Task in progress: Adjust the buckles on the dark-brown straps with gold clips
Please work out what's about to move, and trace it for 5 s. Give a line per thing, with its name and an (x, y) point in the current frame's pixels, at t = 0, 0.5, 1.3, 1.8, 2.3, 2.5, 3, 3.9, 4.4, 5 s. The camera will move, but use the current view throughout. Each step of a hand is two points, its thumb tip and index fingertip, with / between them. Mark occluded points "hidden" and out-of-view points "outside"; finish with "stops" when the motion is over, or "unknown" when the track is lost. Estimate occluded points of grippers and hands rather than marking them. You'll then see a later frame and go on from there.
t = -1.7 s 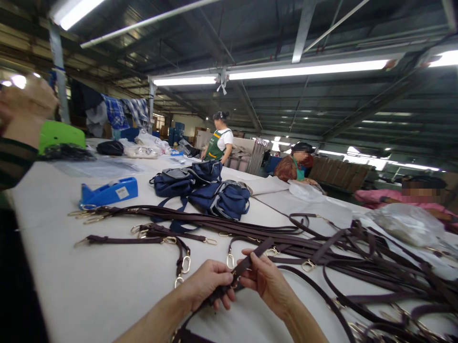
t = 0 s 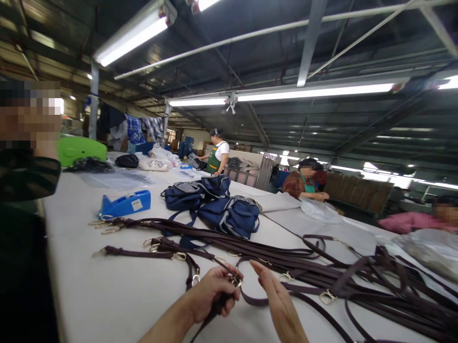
dark-brown strap with gold clips: (230, 283) (237, 290) (240, 301) (244, 304) (247, 312) (244, 313) (246, 318) (242, 308) (243, 298) (237, 293)
left hand: (236, 294)/(241, 279) (242, 314)/(244, 286) (243, 321)/(241, 309) (245, 331)/(248, 313) (243, 341)/(246, 319) outside/(242, 323) outside/(243, 325) (239, 323)/(239, 303) (230, 300)/(236, 289) (226, 283)/(221, 279)

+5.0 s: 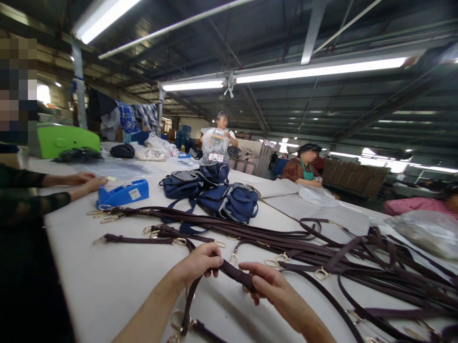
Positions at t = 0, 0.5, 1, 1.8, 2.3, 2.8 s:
left hand: (224, 263)/(219, 260) (228, 266)/(224, 261) (233, 280)/(234, 271) (235, 278)/(238, 268) (235, 281)/(243, 273) (222, 267)/(228, 261)
right hand: (250, 275)/(237, 268) (239, 275)/(235, 264) (244, 261)/(240, 269) (241, 266)/(239, 280) (238, 266)/(239, 281) (242, 284)/(245, 291)

